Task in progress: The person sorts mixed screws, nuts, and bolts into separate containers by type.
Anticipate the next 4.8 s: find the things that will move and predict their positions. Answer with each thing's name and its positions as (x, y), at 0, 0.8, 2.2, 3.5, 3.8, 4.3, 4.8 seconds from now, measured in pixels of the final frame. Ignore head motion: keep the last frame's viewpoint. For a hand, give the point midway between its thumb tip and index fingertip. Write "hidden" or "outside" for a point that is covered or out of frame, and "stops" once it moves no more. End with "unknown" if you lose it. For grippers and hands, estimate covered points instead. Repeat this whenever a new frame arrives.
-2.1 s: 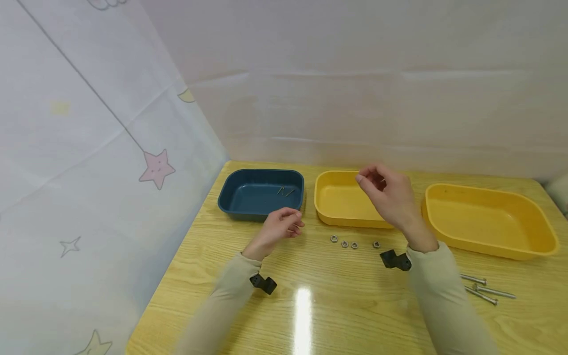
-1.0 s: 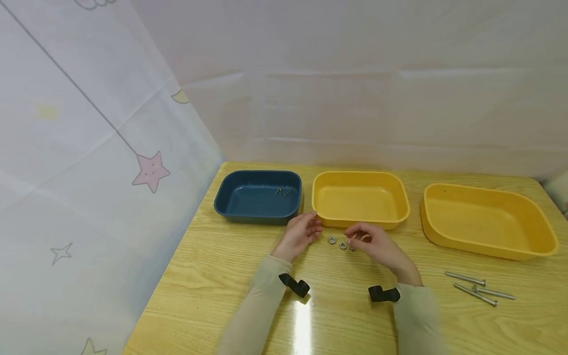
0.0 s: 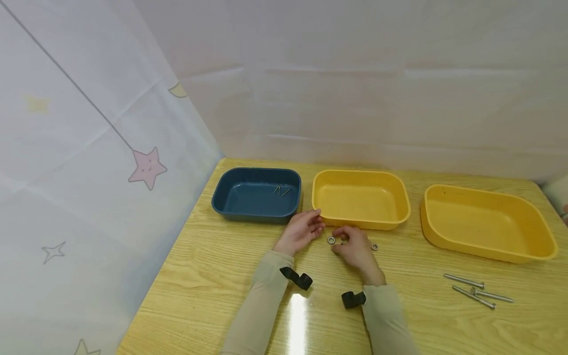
silver hex nut: (331, 241) (331, 241) (329, 240) (330, 234) (333, 230) (339, 223) (341, 220)
right hand: (325, 241) (324, 243) (322, 243) (323, 237) (325, 233) (330, 225) (333, 223)

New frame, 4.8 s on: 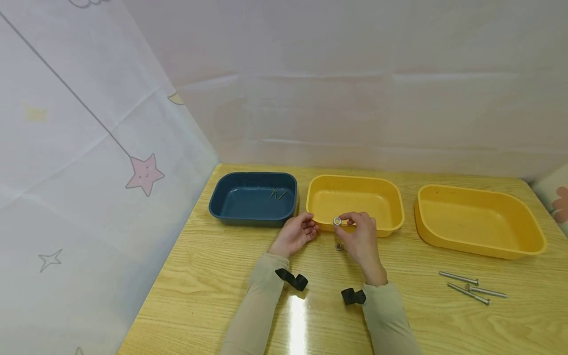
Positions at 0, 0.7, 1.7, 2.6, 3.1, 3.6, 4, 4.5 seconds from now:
silver hex nut: (337, 221) (338, 221) (345, 195) stops
right hand: (330, 224) (330, 222) (333, 220) (334, 221) (343, 221) (346, 235) (337, 247) (332, 249)

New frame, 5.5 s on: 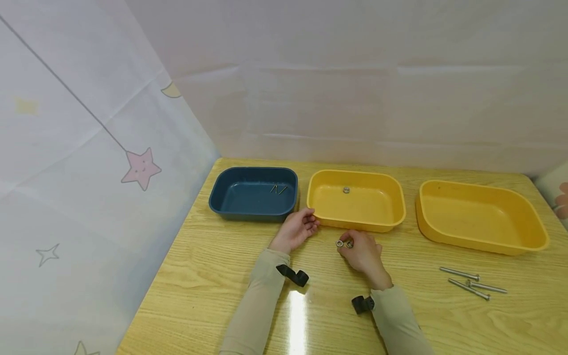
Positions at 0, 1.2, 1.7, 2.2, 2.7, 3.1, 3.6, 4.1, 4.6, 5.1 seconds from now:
silver hex nut: (339, 244) (338, 244) (337, 244) (337, 243) (337, 241) (337, 238) (336, 226) (334, 219) stops
right hand: (332, 245) (330, 247) (330, 247) (330, 245) (330, 244) (330, 240) (328, 227) (327, 221) stops

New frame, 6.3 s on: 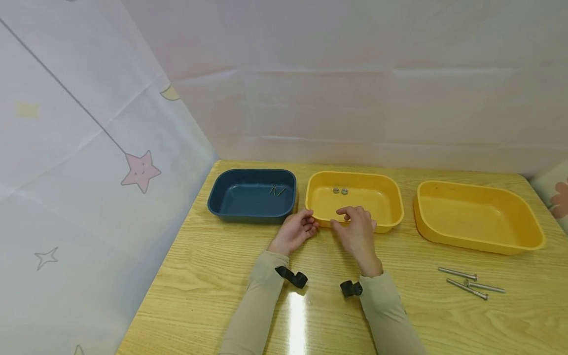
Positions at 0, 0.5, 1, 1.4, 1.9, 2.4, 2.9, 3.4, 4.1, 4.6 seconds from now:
right hand: (327, 218) (327, 216) (342, 214) (366, 222) (371, 239) (364, 244) stops

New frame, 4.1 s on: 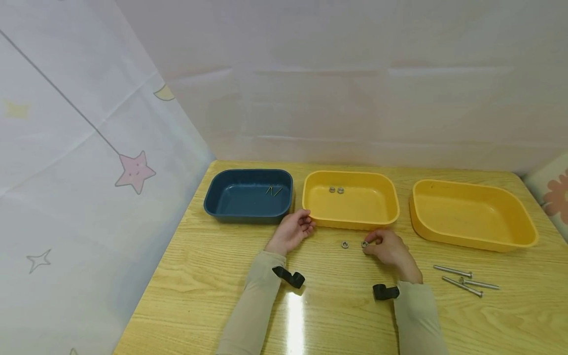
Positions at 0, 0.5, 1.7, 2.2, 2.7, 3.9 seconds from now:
silver hex nut: (365, 245) (365, 243) (366, 237) (366, 232) (363, 227) (360, 219)
right hand: (357, 246) (357, 246) (359, 238) (359, 233) (355, 228) (352, 221)

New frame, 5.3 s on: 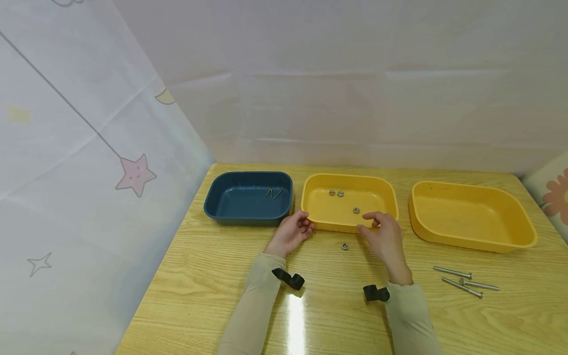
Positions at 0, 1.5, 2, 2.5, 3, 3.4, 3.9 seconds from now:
right hand: (353, 222) (342, 249) (339, 247) stops

